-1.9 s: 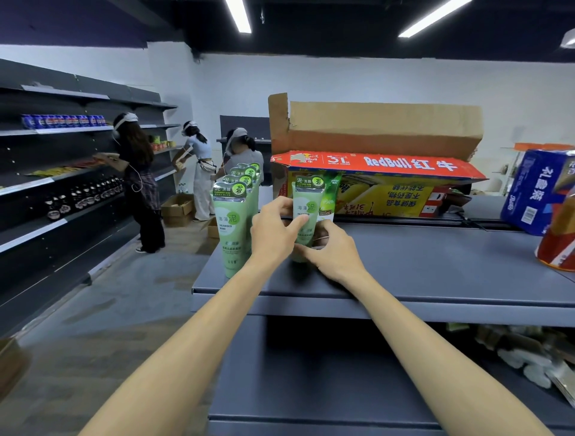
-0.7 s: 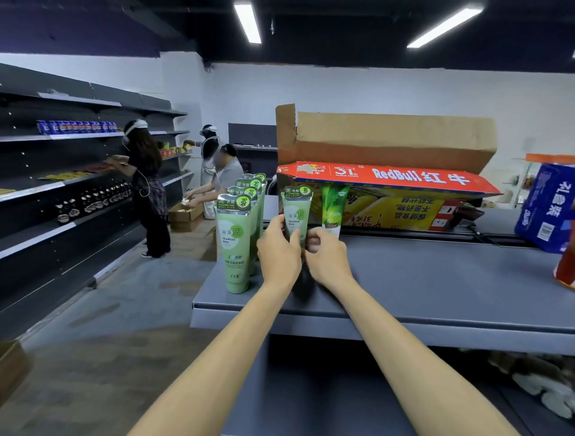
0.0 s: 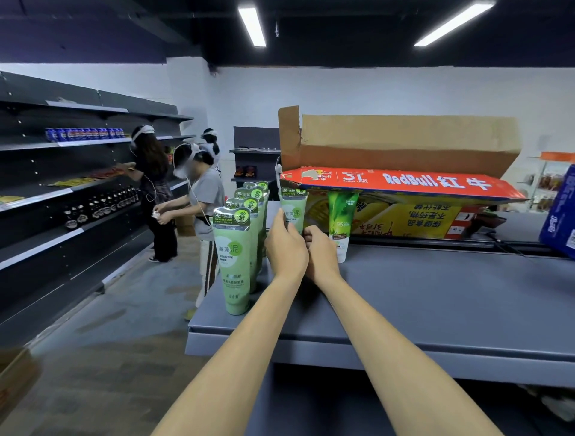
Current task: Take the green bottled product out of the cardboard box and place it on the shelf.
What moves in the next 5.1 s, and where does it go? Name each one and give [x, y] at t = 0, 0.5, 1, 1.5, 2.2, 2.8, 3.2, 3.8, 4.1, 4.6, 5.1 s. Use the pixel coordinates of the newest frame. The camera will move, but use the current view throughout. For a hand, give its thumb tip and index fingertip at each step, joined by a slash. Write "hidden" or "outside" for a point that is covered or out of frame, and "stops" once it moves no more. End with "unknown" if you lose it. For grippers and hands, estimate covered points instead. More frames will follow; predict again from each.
left hand: [287, 224]/[281, 209] [289, 220]/[282, 209] [293, 220]/[285, 211] [295, 231]/[289, 220] [318, 229]/[311, 220] [345, 308]/[333, 305] outside outside outside outside outside

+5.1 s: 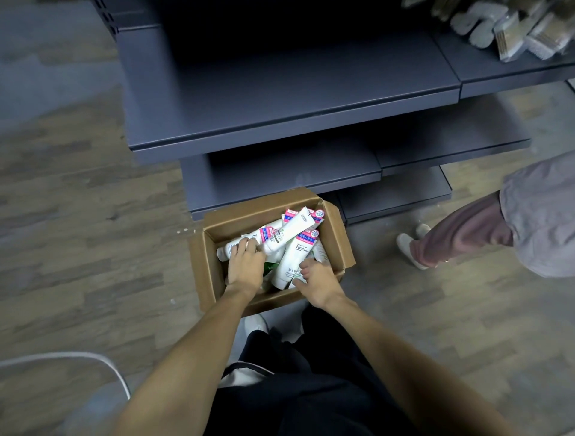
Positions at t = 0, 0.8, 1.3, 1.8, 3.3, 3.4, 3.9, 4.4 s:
bright green aloe tube with white cap: [269, 270] [261, 267] [257, 229] [242, 163] outside outside outside outside
left hand: [257, 266]/[262, 255] [255, 264]/[256, 253] [247, 226]/[247, 219] [232, 148]/[225, 142] unknown
right hand: [294, 280]/[302, 266] [280, 280]/[286, 264] [257, 254]/[266, 241] [245, 192]/[249, 177] outside outside outside outside

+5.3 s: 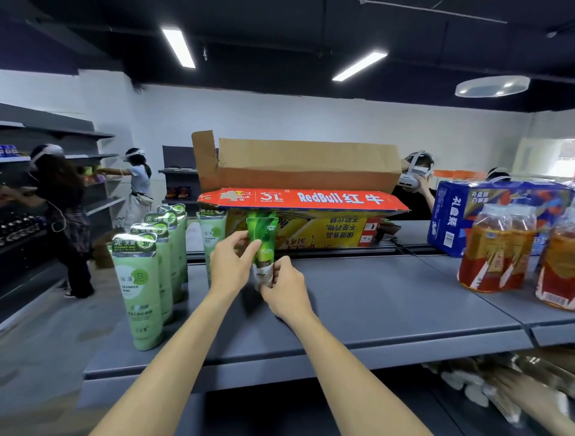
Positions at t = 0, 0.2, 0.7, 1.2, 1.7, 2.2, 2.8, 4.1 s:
left hand: [260, 240]/[256, 236] [262, 238]/[258, 236] [258, 246]/[254, 236] [263, 246]/[249, 229] [263, 252]/[254, 244] [292, 294]/[287, 291] outside outside
right hand: [258, 283]/[270, 274] [256, 286]/[268, 275] [259, 284]/[268, 275] [259, 284]/[272, 272] [264, 309]/[273, 295] [277, 357]/[292, 333] outside outside

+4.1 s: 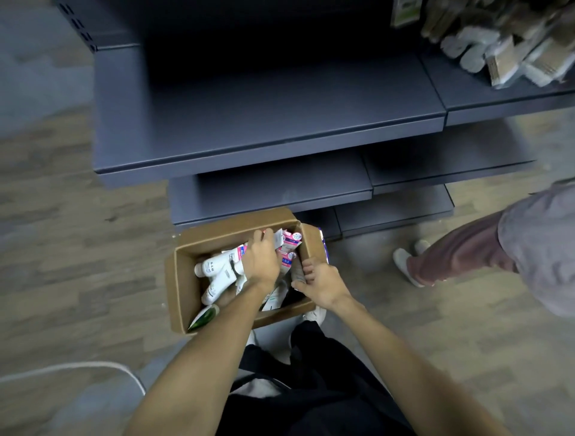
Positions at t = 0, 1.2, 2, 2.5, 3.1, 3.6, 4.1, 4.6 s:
bright green aloe tube with white cap: [273, 243] [221, 231] outside hidden hidden outside outside outside
left hand: [274, 252]/[270, 239] [214, 224]/[216, 211] outside unknown
right hand: [292, 286]/[301, 269] [220, 257]/[231, 241] [91, 98]/[97, 42] unknown

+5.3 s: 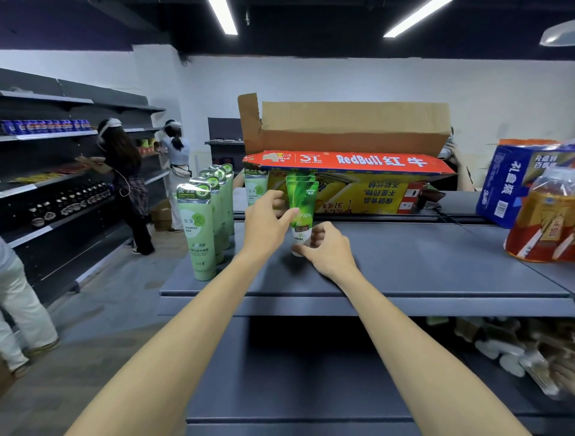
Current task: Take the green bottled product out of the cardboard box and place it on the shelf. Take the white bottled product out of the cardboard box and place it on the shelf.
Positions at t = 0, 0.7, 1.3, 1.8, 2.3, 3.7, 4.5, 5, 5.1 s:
white facial wash tube with pink label: outside outside outside outside outside outside outside [324, 410] [336, 385]
left hand: [297, 207]/[282, 191] [304, 207]/[291, 191] [313, 243]/[305, 229] [321, 381]/[315, 376] outside outside outside [329, 378]/[331, 351] [338, 353]/[341, 328]
right hand: [292, 247]/[311, 235] [302, 248]/[324, 236] [306, 326]/[316, 319] outside/[328, 426] outside outside outside [316, 423]/[333, 395] [326, 399]/[342, 373]

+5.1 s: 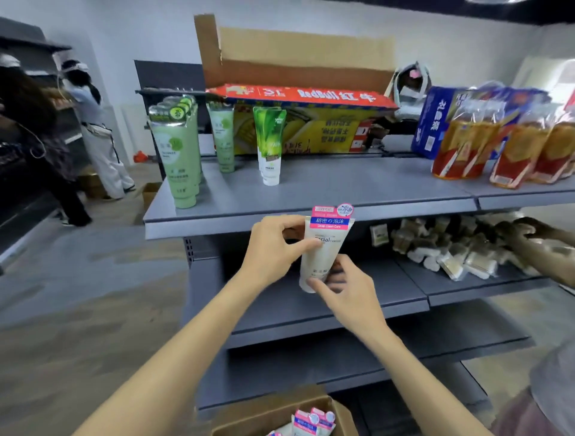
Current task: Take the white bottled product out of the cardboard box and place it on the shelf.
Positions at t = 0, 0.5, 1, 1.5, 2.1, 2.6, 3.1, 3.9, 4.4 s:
white facial wash tube with pink label: [323, 249] [348, 145] [336, 143] [330, 138] [321, 132] [314, 129] stops
left hand: [318, 242]/[319, 224] [338, 138]/[339, 128] [327, 144]/[322, 134] [322, 138]/[318, 128] [315, 132]/[315, 122] [309, 129]/[309, 120] [308, 129]/[308, 121] [309, 133]/[300, 120] [326, 148]/[321, 135]
right hand: [309, 280]/[319, 262] [329, 184]/[341, 173] [323, 175]/[333, 168] [320, 167]/[328, 159] [310, 160]/[319, 154] [305, 155]/[315, 151] [306, 154]/[314, 149] [305, 160]/[314, 152] [313, 164]/[322, 150]

